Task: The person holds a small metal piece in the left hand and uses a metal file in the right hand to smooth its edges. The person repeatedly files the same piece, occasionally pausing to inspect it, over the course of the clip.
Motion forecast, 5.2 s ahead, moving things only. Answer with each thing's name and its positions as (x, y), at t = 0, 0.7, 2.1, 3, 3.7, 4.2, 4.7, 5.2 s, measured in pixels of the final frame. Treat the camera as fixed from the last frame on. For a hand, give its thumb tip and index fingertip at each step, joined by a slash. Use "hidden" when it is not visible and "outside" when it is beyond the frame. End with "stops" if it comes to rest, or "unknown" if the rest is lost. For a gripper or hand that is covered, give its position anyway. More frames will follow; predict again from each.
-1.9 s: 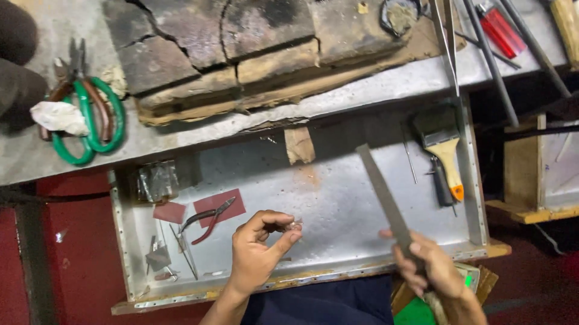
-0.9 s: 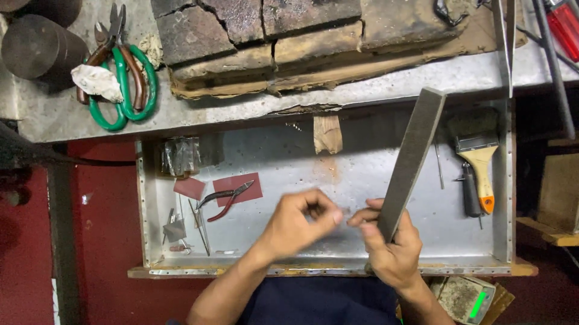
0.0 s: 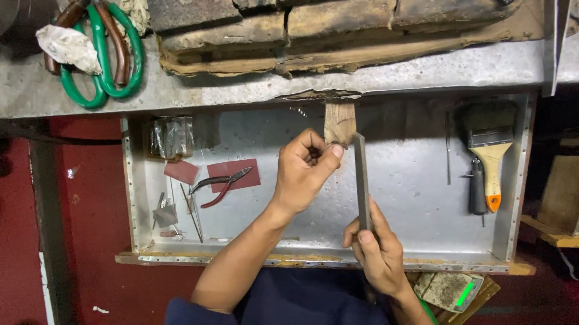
flat metal file: (364, 208) (410, 175) (362, 210) (364, 209) (366, 208) (365, 192) (365, 189) (366, 204)
small metal piece: (337, 145) (356, 203) (338, 146) (346, 143) stops
left hand: (340, 148)/(326, 160) (354, 205)/(349, 210) (340, 152)/(329, 162) (347, 148)/(330, 161) (346, 148)/(332, 160) stops
right hand: (364, 234)/(371, 198) (390, 194)/(407, 169) (366, 232)/(369, 198) (365, 233)/(372, 199) (370, 230)/(371, 194) (365, 216)/(371, 184) (368, 216)/(371, 179) (368, 230)/(374, 199)

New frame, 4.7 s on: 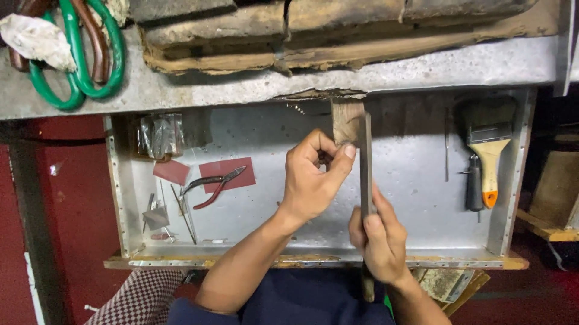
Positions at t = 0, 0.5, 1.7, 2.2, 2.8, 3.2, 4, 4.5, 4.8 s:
flat metal file: (366, 191) (367, 207) (368, 183) (370, 202) (373, 204) (370, 196) (371, 213) (368, 184) (368, 189)
right hand: (370, 220)/(372, 181) (369, 233)/(375, 201) (371, 212)/(376, 175) (376, 230)/(375, 191) (378, 230)/(377, 192) (372, 223)/(375, 185) (374, 239)/(379, 205) (368, 210)/(375, 175) (368, 217)/(375, 182)

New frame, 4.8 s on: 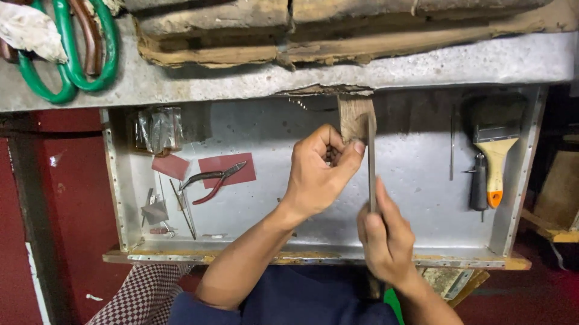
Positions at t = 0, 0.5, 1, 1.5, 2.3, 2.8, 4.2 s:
flat metal file: (372, 188) (374, 189) (373, 200) (375, 186) (376, 200) (374, 201) (373, 180)
right hand: (371, 216)/(379, 180) (376, 216)/(380, 179) (374, 227)/(381, 192) (376, 215)/(382, 176) (383, 226)/(375, 184) (382, 226)/(377, 189) (374, 208)/(379, 173)

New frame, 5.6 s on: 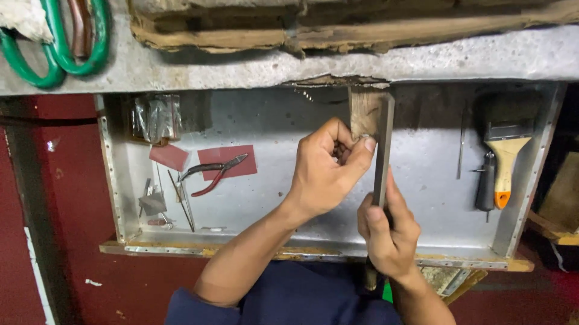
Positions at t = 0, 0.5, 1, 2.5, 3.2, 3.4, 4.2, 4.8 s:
flat metal file: (381, 179) (379, 205) (380, 183) (389, 187) (423, 203) (440, 193) (381, 200) (379, 190)
small metal piece: (366, 136) (366, 137) (367, 136) (367, 146) (385, 238) (378, 201) (369, 139) (369, 137)
left hand: (370, 141)/(345, 157) (369, 143)/(345, 157) (370, 141)/(346, 157) (370, 154)/(353, 165) (390, 245)/(369, 244) (378, 206)/(358, 213) (371, 144)/(354, 160) (373, 143)/(350, 157)
right hand: (374, 210)/(387, 170) (372, 230)/(386, 196) (374, 213)/(387, 174) (383, 216)/(390, 172) (386, 233)/(396, 201) (426, 215)/(413, 181) (387, 226)/(388, 186) (380, 220)/(386, 183)

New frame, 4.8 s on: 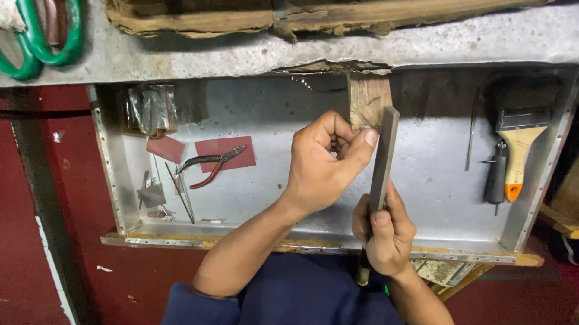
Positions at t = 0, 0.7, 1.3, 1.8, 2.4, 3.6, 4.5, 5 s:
flat metal file: (379, 184) (380, 183) (380, 187) (380, 188) (384, 167) (379, 194) (380, 173) (380, 184)
right hand: (380, 215)/(386, 177) (377, 214)/(380, 172) (380, 217)/(382, 175) (378, 214)/(383, 174) (381, 198)/(389, 154) (377, 220)/(378, 179) (379, 200)/(385, 159) (378, 207)/(385, 167)

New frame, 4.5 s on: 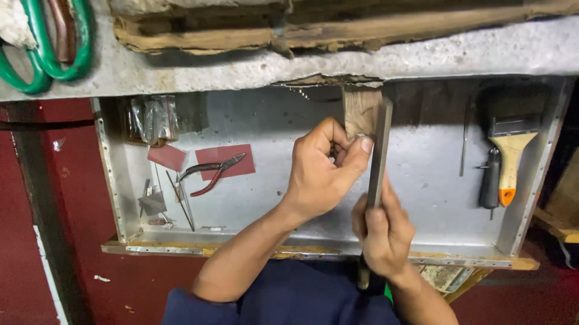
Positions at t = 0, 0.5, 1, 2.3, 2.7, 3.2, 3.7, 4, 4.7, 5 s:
flat metal file: (376, 181) (376, 192) (421, 201) (394, 202) (377, 203) (378, 184) (378, 178) (378, 180) (381, 191) (377, 198)
small metal piece: (362, 135) (362, 137) (360, 218) (364, 139) stops
left hand: (366, 142)/(342, 157) (366, 143)/(344, 156) (360, 217)/(363, 226) (365, 147)/(348, 161) (366, 144)/(344, 158) (368, 143)/(338, 159) (367, 141)/(339, 158) (367, 140)/(341, 159) (362, 147)/(341, 160) (363, 145)/(343, 160)
right hand: (375, 207)/(380, 167) (375, 214)/(381, 175) (381, 225)/(382, 199) (394, 229)/(404, 186) (380, 230)/(385, 191) (377, 212)/(386, 171) (381, 207)/(384, 161) (380, 207)/(384, 163) (382, 221)/(390, 178) (380, 225)/(387, 185)

